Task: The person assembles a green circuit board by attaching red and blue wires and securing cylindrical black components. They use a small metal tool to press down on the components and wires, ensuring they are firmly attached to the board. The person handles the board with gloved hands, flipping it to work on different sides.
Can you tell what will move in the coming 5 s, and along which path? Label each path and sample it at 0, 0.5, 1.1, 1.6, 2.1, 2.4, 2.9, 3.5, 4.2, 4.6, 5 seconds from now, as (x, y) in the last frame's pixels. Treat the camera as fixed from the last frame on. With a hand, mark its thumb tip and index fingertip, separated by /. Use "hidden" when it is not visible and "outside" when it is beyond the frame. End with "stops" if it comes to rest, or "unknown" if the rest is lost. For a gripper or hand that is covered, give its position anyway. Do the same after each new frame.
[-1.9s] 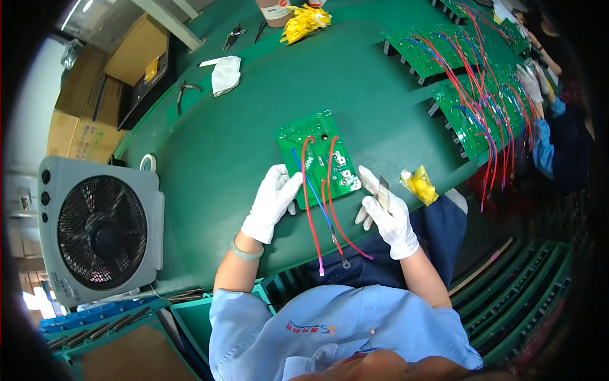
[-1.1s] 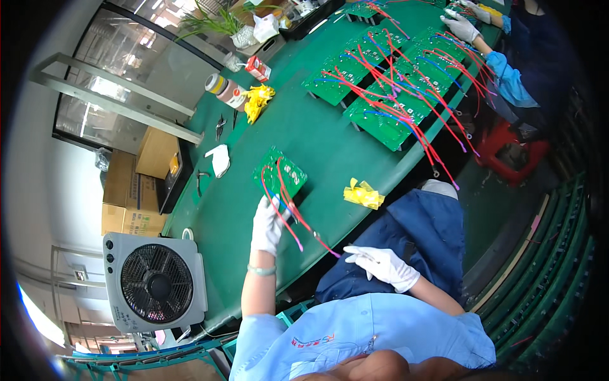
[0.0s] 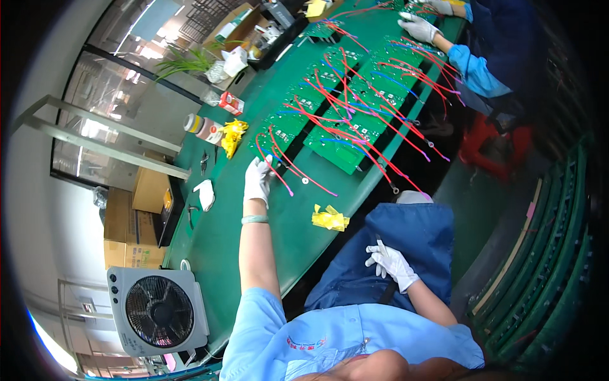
green circuit board with red and blue wires: (272, 141) (277, 141) (288, 120) stops
left hand: (271, 156)/(270, 153) (269, 159)/(269, 156) (282, 135)/(279, 136) (283, 136)/(282, 133) (300, 156)/(323, 159) (308, 153)/(320, 157) (319, 141)/(322, 150) (304, 109)/(301, 138) (252, 173)/(256, 174) (249, 188)/(256, 189) (237, 206)/(242, 206)

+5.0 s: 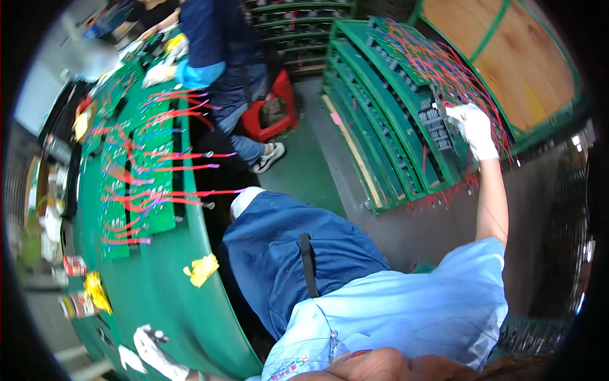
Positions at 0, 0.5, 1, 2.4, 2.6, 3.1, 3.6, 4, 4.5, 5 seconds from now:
green circuit board with red and blue wires: (444, 128) (203, 310) (220, 362) (212, 352) (210, 352) (209, 354) (209, 342) (208, 346) (211, 344) (207, 353)
small metal utility knife: (445, 110) (249, 291) (179, 346) (224, 330) (216, 334) (166, 333) (191, 342) (211, 347) (234, 352) (233, 329)
strip of yellow tape: hidden hidden (207, 364) (207, 364) (199, 359) (166, 368) (199, 278) stops
left hand: (146, 333)/(149, 330) (179, 366)/(186, 362) (182, 367)/(179, 353) (192, 361)/(192, 359) (191, 361)/(191, 358) (190, 358)/(195, 355) (186, 362)/(189, 354) (187, 365)/(191, 357) stops
right hand: (453, 117)/(450, 114) (241, 284)/(222, 291) (185, 345)/(171, 346) (238, 322)/(219, 327) (227, 331)/(207, 332) (185, 331)/(165, 341) (226, 253)/(212, 250) (225, 246)/(205, 234) (241, 350)/(207, 346) (231, 326)/(223, 329)

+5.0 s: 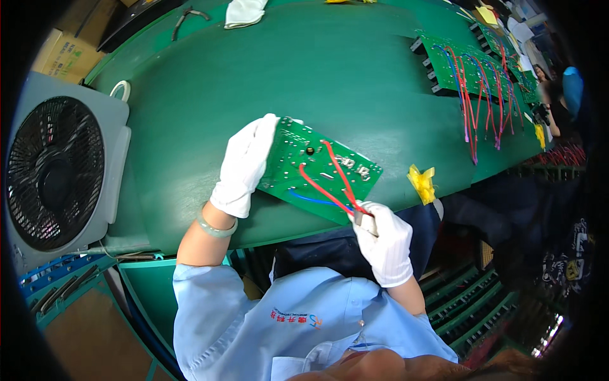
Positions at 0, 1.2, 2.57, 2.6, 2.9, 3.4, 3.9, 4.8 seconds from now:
green circuit board with red and blue wires: (318, 170) (331, 169) (327, 162) (328, 159) (327, 157) (327, 157) (333, 152) (327, 132)
small metal utility knife: (364, 221) (386, 213) (397, 217) (403, 220) (394, 221) (381, 222) (426, 161) (393, 135)
left hand: (270, 118)/(284, 125) (274, 114)/(302, 128) (283, 126)/(285, 117) (280, 125)/(280, 112) (275, 137)/(289, 109) (273, 142)/(299, 133) (282, 140)/(305, 131) (282, 136)/(285, 132)
right hand: (364, 215)/(365, 207) (371, 213)/(383, 203) (377, 212)/(406, 188) (382, 211)/(415, 186) (373, 231)/(370, 214) (372, 219)/(372, 213) (417, 165)/(411, 159) (375, 140)/(369, 134)

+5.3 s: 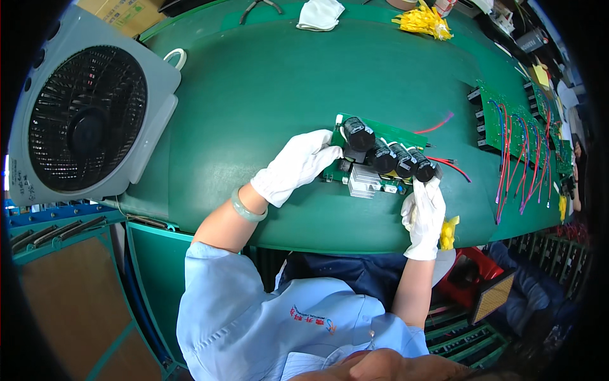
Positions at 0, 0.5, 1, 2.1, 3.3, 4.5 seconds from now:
green circuit board with red and blue wires: (379, 157) (379, 154) (377, 156) (366, 155) stops
small metal utility knife: (435, 178) (437, 179) (436, 183) (385, 206) (384, 182) (386, 177)
left hand: (340, 153)/(336, 151) (337, 142)/(342, 117) (330, 136)/(336, 116) (334, 149)/(328, 114) stops
right hand: (418, 178)/(412, 179) (418, 180)/(415, 174) (416, 183)/(415, 171) (391, 218)/(398, 201) (397, 208)/(403, 185) (404, 199)/(403, 183)

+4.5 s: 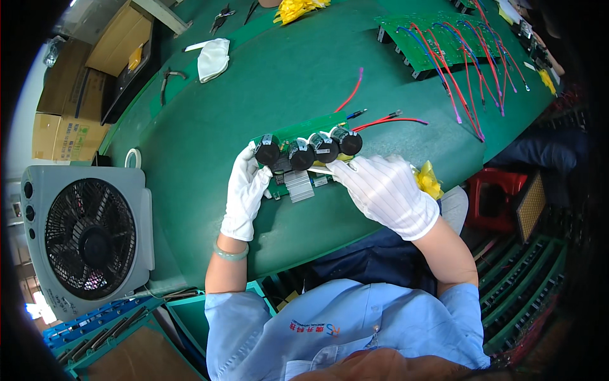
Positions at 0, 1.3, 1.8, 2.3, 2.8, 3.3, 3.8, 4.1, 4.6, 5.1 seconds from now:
small metal utility knife: (322, 170) (361, 155) (330, 193) (325, 204) (334, 190) (312, 205) (299, 216) (325, 207) (343, 205) (390, 229)
left hand: (270, 168)/(256, 140) (279, 158)/(258, 139) (280, 153)/(262, 139) (281, 152)/(263, 135) (282, 153)/(263, 137) (270, 156)/(255, 139) (262, 154)/(256, 141) (269, 156)/(260, 139) (232, 157)/(228, 144) (358, 266)/(363, 218)
right hand: (352, 180)/(340, 167) (380, 167)/(379, 155) (358, 204)/(347, 188) (345, 211)/(337, 198) (352, 201)/(347, 189) (324, 227)/(329, 210) (323, 231)/(318, 214) (351, 218)/(346, 203) (367, 213)/(364, 200) (396, 241)/(401, 231)

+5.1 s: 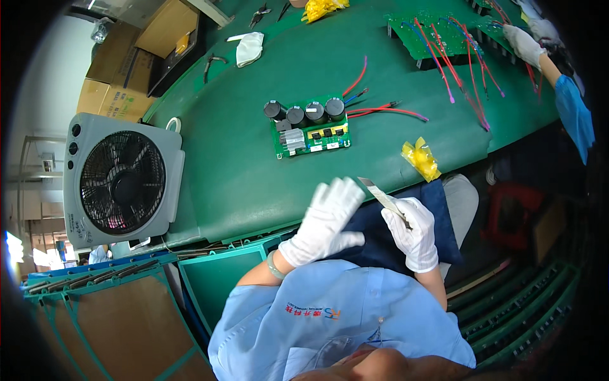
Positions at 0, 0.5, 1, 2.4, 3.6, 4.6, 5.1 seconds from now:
small metal utility knife: (383, 198) (391, 194) (368, 152) (366, 153) (363, 155) (359, 153) (359, 144)
left hand: (354, 240)/(363, 191) (278, 125)/(265, 111) (309, 142)/(281, 105) (310, 136)/(280, 102) unknown
right hand: (388, 212)/(393, 202) (395, 205)/(391, 191) (393, 163)/(374, 139) (387, 161)/(372, 142) (381, 163)/(368, 143) (377, 161)/(362, 141) (374, 156)/(360, 134)

